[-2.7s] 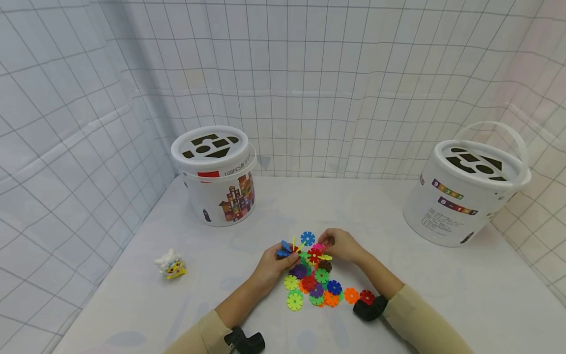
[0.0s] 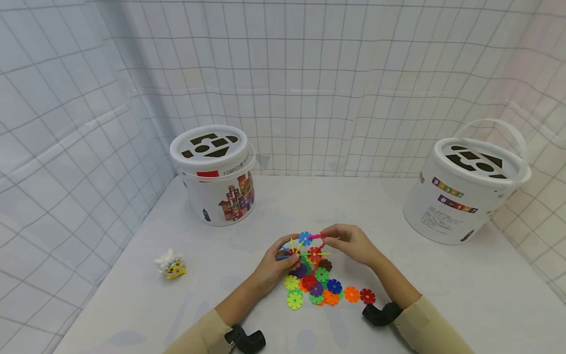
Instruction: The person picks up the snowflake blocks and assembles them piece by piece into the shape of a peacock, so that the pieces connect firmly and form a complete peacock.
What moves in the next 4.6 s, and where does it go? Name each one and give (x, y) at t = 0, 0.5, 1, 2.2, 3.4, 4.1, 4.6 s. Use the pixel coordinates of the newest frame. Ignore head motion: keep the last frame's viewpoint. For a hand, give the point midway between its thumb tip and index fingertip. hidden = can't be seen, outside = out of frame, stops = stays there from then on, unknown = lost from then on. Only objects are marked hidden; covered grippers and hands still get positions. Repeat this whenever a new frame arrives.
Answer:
pink snowflake block: (316, 236) (314, 232) (315, 234) (321, 253) (320, 247) (321, 249) (323, 254)
brown snowflake block: (325, 265) (325, 265) (328, 260) (318, 244) (317, 236) (318, 239) (322, 243)
red snowflake block: (367, 296) (367, 296) (367, 296) (367, 296) (367, 296) (366, 296) (354, 273)
right hand: (313, 239) (317, 265) (321, 257) (310, 243) (327, 258) (355, 293) (346, 272)

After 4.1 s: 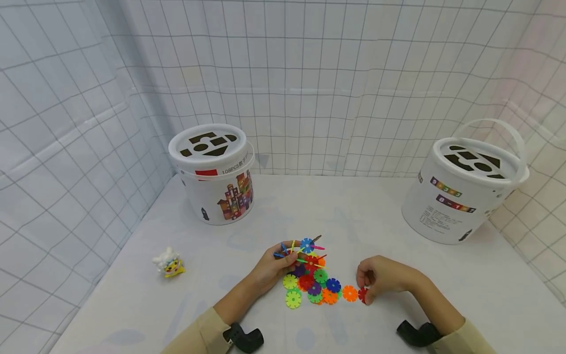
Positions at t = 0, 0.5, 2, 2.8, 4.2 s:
pink snowflake block: (319, 248) (321, 253) (307, 273) (308, 273) hidden
brown snowflake block: (317, 238) (321, 242) hidden hidden (324, 248)
red snowflake block: (364, 295) (352, 273) (314, 256) (314, 256) (317, 239)
right hand: (353, 293) (344, 271) (304, 258) (304, 259) (337, 292)

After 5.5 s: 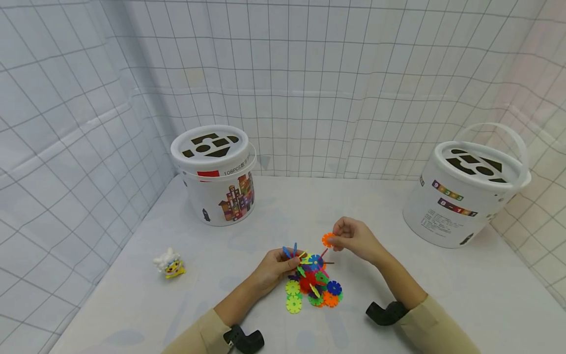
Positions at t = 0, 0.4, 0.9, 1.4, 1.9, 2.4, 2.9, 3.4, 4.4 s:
multicolored snowflake block assembly: (308, 267) (307, 267) (307, 265) (306, 265) (306, 266) (306, 265) (302, 251) (302, 250) (306, 256)
brown snowflake block: (329, 263) (329, 263) hidden hidden hidden hidden (318, 238) (318, 236) hidden
red snowflake block: (324, 252) (324, 253) hidden hidden hidden hidden (310, 232) (309, 231) (318, 241)
orange snowflake block: (329, 240) (314, 244) (311, 243) (310, 240) (308, 244) (307, 244) (296, 235) (295, 235) (303, 239)
green snowflake block: (323, 279) (323, 279) (323, 279) (323, 279) (323, 279) (323, 279) (323, 279) (321, 278) (328, 251)
left hand: (294, 257) (294, 257) (293, 257) (292, 254) (292, 256) (292, 254) (287, 247) stops
right hand: (322, 239) (307, 240) (304, 242) (303, 240) (299, 242) (302, 241) (320, 250) (312, 278) (321, 251)

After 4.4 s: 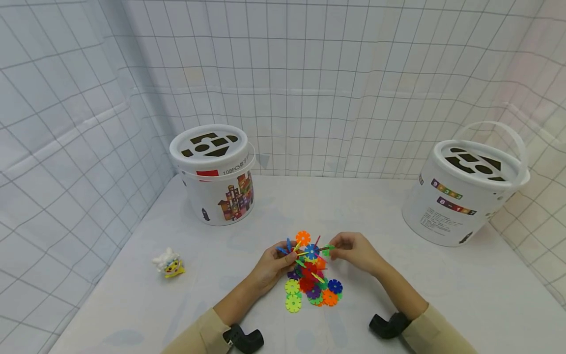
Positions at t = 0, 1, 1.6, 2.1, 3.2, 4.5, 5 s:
brown snowflake block: hidden (328, 261) (328, 265) (323, 249) (319, 239) (326, 253) (329, 258)
red snowflake block: (317, 240) (322, 253) (323, 257) (318, 243) (312, 233) (321, 245) (323, 250)
green snowflake block: (327, 250) (319, 242) (317, 246) (314, 237) (309, 229) (317, 239) (321, 244)
dark blue snowflake block: (335, 286) (335, 286) (335, 286) (335, 286) (334, 279) (327, 227) (315, 236)
right hand: (320, 250) (313, 244) (311, 248) (318, 239) (324, 277) (319, 226) (306, 233)

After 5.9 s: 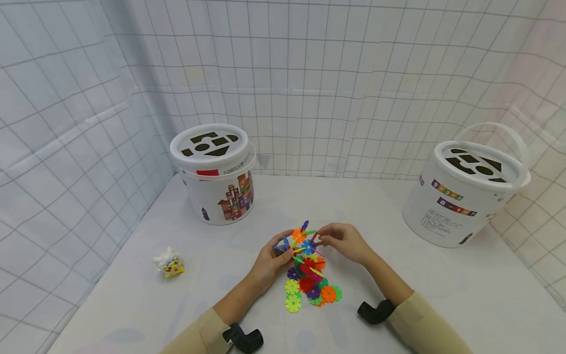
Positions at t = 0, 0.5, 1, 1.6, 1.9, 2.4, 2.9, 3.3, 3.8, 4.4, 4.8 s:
multicolored snowflake block assembly: (303, 252) (301, 255) (299, 259) (296, 266) (294, 267) (297, 265) (302, 259) (304, 257) (305, 259) (310, 265) (310, 268)
pink snowflake block: (318, 268) (312, 269) (307, 269) (293, 279) (288, 281) (296, 279) (312, 274) (315, 269) (318, 271) (320, 280) (319, 284)
orange snowflake block: (299, 235) (303, 237) (305, 241) (302, 253) (300, 255) (304, 252) (307, 245) (306, 242) (309, 244) (313, 251) (315, 254)
green snowflake block: (310, 232) hidden hidden hidden hidden hidden hidden (319, 246) (321, 248) (324, 257) hidden
dark blue snowflake block: (304, 226) (311, 229) (315, 239) (315, 255) (310, 260) (316, 252) (319, 241) (317, 236) (320, 238) (326, 246) (328, 249)
yellow snowflake block: hidden hidden (315, 247) (312, 245) (310, 248) (313, 243) (314, 236) (310, 232) (312, 233) (318, 239) (321, 243)
orange snowflake block: (320, 264) (320, 264) (320, 264) (320, 264) (320, 264) (320, 264) (320, 264) (321, 262) (322, 259) (316, 240) (310, 232)
left hand: (286, 240) (285, 245) (283, 244) (288, 250) (289, 253) (288, 247) (288, 247) (286, 247) (288, 250) (292, 254) (293, 257)
right hand: (309, 236) (304, 255) (310, 241) (305, 244) (302, 249) (305, 244) (309, 238) (310, 261) (312, 254) (310, 236) (302, 228)

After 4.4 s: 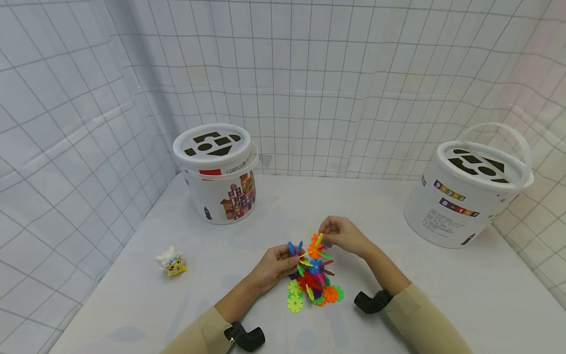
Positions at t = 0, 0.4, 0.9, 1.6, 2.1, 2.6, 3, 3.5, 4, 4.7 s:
multicolored snowflake block assembly: (311, 265) (312, 268) (312, 268) (312, 268) (311, 266) (307, 256) (307, 252) (309, 254) (310, 256) (311, 261)
pink snowflake block: (321, 279) (321, 284) (321, 284) (321, 284) (321, 282) (320, 270) (324, 264) (324, 267) (324, 270) (322, 279)
orange snowflake block: (315, 251) (316, 254) (317, 254) (317, 255) (316, 253) (311, 243) (309, 238) (311, 241) (313, 244) (316, 249)
green snowflake block: (325, 257) hidden hidden hidden hidden (323, 247) (321, 240) hidden hidden hidden
dark blue snowflake block: (327, 246) (329, 249) (329, 250) (328, 250) (326, 249) (321, 235) (317, 230) (321, 233) (324, 237) (327, 243)
yellow snowflake block: (319, 239) (322, 242) (321, 245) (320, 244) (318, 243) (313, 232) (309, 227) (313, 229) (315, 232) (320, 237)
orange snowflake block: (317, 240) (312, 232) (304, 236) (305, 240) (304, 239) (296, 233) (293, 231) (296, 233) (298, 234) (302, 236)
pink snowflake block: hidden hidden hidden hidden hidden hidden hidden (326, 252) (322, 234) (314, 229)
right hand: (311, 236) (303, 228) (296, 233) (296, 238) (297, 233) (313, 256) (311, 273) (316, 255) (316, 233) (308, 227)

